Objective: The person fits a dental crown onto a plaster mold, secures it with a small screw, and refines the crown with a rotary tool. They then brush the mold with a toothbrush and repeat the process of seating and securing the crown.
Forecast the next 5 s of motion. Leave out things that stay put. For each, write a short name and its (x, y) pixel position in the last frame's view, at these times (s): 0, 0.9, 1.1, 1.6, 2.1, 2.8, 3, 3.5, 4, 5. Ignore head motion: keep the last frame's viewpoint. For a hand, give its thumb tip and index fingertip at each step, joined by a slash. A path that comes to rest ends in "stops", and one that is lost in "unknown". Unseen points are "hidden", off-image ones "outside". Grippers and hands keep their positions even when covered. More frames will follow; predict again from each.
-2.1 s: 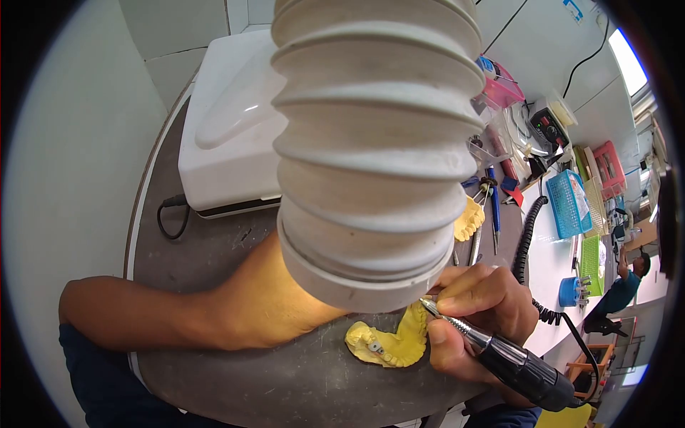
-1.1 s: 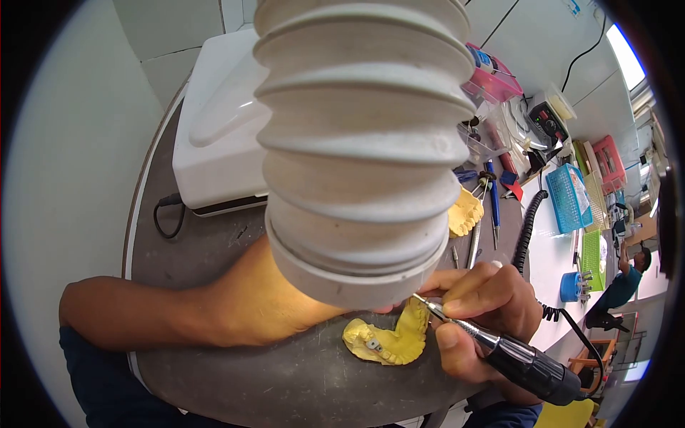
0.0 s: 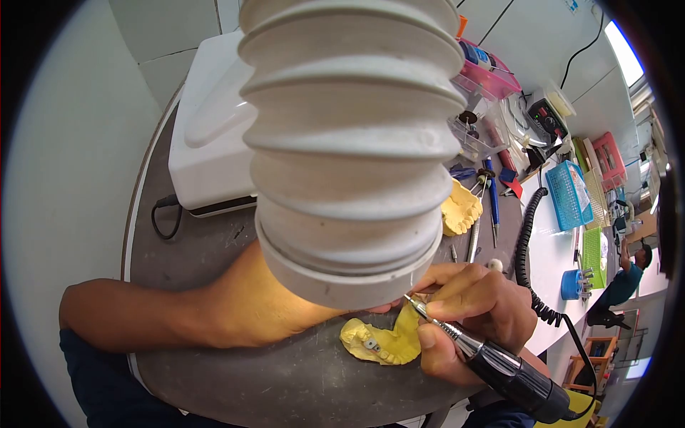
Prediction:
black rotary tool handpiece: (501, 368) (507, 363) (507, 362) (516, 364) (505, 370) (512, 365) (510, 370) (513, 373) (503, 376) (500, 378)

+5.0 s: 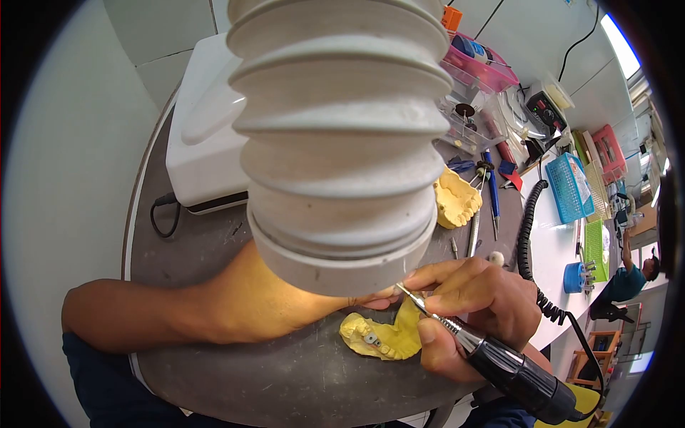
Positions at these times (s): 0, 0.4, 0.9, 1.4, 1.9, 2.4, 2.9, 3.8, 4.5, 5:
black rotary tool handpiece: (504, 368) (520, 364) (510, 365) (584, 294) (521, 265) (519, 282) stops
yellow U-shaped plaster dental mold: (393, 338) (393, 338) (393, 338) (393, 338) (393, 338) (393, 338) (393, 338) (400, 336) (398, 339) (397, 297)
white dental crown: (396, 289) (396, 288) (396, 285) (392, 274) (387, 262) (382, 249) (388, 279) (381, 342) (380, 344) (379, 310)
tiny metal screw: hidden hidden hidden hidden (379, 315) hidden hidden hidden hidden (463, 332)
left hand: (384, 293)/(386, 264) (390, 294)/(391, 273) (393, 294)/(391, 258) (397, 404)/(411, 403) (377, 268)/(389, 244) (380, 250)/(385, 222) (383, 280)/(388, 253) (361, 343)/(373, 331) (366, 352)/(387, 327) (365, 325)/(383, 295)
right hand: (412, 325)/(434, 304) (419, 329)/(443, 304) (409, 322)/(430, 302) (548, 298)/(544, 312) (512, 287)/(531, 275) (402, 296)/(399, 284) (447, 286)/(472, 289) (463, 325)/(473, 324) (470, 325)/(479, 324) (471, 322)/(476, 314)

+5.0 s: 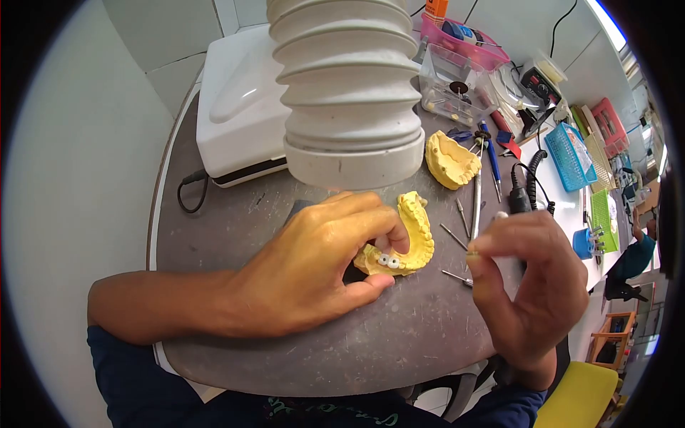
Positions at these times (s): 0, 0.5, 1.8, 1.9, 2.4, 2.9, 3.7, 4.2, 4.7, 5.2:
small silver screwdriver: (459, 278) (459, 278) (459, 278) (459, 278) (459, 278) (472, 276) (422, 269) (404, 271) (421, 269) (424, 268)
tiny metal screw: (469, 253) (414, 266) hidden hidden hidden hidden hidden hidden hidden hidden
left hand: (381, 279)/(395, 246) (387, 282)/(397, 252) (385, 273)/(383, 254) (383, 272)/(383, 253) (386, 269)/(386, 250) (390, 271)/(393, 244) (387, 273)/(387, 250) stops
right hand: (478, 259)/(481, 245) (425, 272)/(427, 253) (417, 276)/(417, 254) (417, 281)/(414, 256) (418, 284)/(409, 254) (470, 274)/(476, 268) (436, 275)/(436, 262) (437, 286)/(414, 268) (407, 289)/(439, 264) (405, 281)/(430, 255)

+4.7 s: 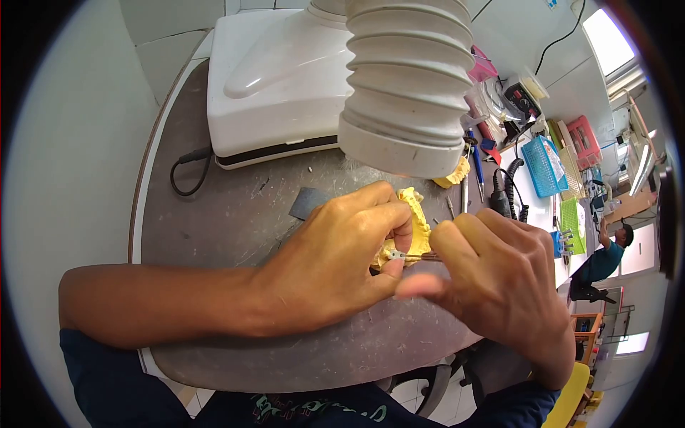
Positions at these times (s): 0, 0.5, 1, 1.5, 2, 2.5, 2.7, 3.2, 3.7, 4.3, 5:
yellow U-shaped plaster dental mold: (415, 236) (416, 239) (416, 238) (416, 237) (416, 239) (416, 240) (407, 240) (407, 240) (409, 240) (387, 245) (393, 242)
white dental crown: (400, 256) (399, 257) (399, 255) (399, 255) (401, 255) (407, 238) (380, 200) (360, 203) stops
small silver screwdriver: (427, 257) (431, 256) (418, 256) (418, 256) (468, 228) (442, 246) stops
clear and blue toothbrush: hidden hidden hidden hidden hidden hidden hidden (397, 153) (440, 160) (442, 309) (428, 307)
left hand: (392, 269)/(392, 238) (397, 263)/(393, 237) (392, 265)/(390, 241) (391, 263)/(390, 240) (392, 263)/(392, 240) (404, 242)/(397, 223) (379, 205)/(375, 185) (340, 207)/(315, 201) (371, 275)/(401, 245) (369, 289)/(378, 271) (365, 278)/(379, 265)
right hand: (413, 276)/(446, 252) (414, 268)/(439, 244) (411, 275)/(445, 245) (425, 267)/(446, 253) (476, 232)/(490, 228) (450, 252)/(465, 231) (431, 255)/(442, 237) (423, 147)/(422, 140) (448, 155)/(441, 137) (445, 341)/(460, 304) (437, 347)/(444, 313)

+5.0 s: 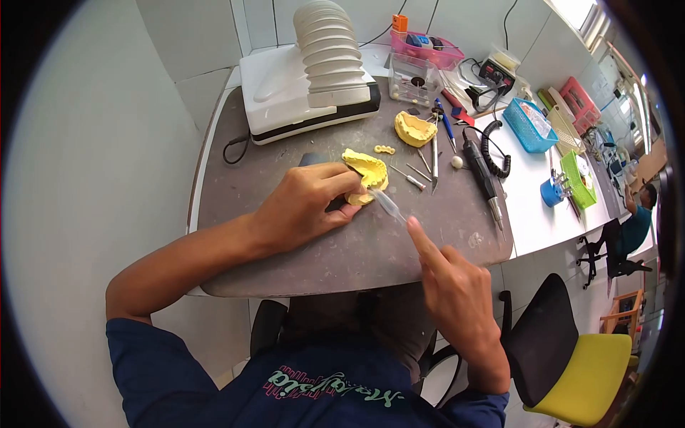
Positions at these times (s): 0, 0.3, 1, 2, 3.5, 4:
yellow U-shaped plaster dental mold: (369, 175) (369, 177) (370, 176) (370, 177) (401, 198) (400, 197)
clear and blue toothbrush: (402, 218) (380, 194) (414, 196) (398, 202) (423, 170) (420, 170)
left hand: (352, 202)/(357, 187) (353, 203)/(357, 187) (350, 204)/(355, 188) (349, 207)/(356, 192) (379, 216)/(383, 191) (382, 221)/(387, 191)
right hand: (425, 264)/(413, 216) (407, 238)/(388, 189) (435, 237)/(418, 196) (423, 253)/(414, 197) (389, 217)/(415, 181) (389, 216)/(411, 183)

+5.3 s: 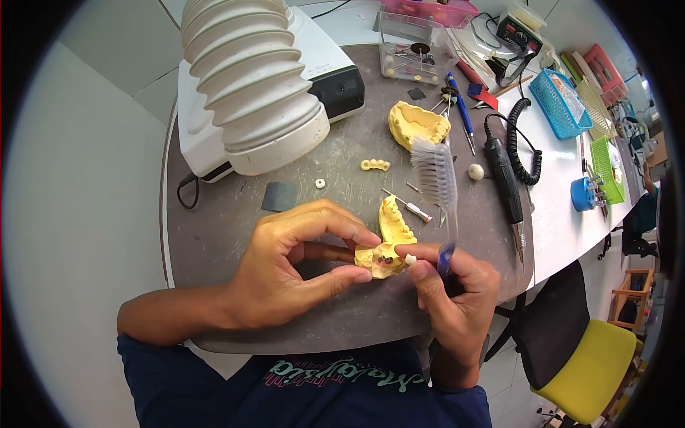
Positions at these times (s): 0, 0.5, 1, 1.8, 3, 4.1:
yellow U-shaped plaster dental mold: (391, 246) (394, 249) (395, 250) (391, 252) (372, 241) (363, 233)
white dental crown: (411, 259) (395, 268) (392, 268) (391, 270) hidden hidden
clear and blue toothbrush: (448, 216) (429, 231) (427, 233) (448, 226) (464, 255) (384, 271)
left hand: (364, 278)/(374, 238) (368, 289)/(376, 251) (368, 291)/(379, 253) (367, 290)/(381, 251) (343, 286)/(355, 260) (354, 286)/(358, 273)
right hand: (409, 259)/(399, 244) (388, 272)/(393, 255) (386, 271)/(393, 255) (389, 269)/(392, 251) (452, 295)/(463, 254) (415, 320)/(393, 282)

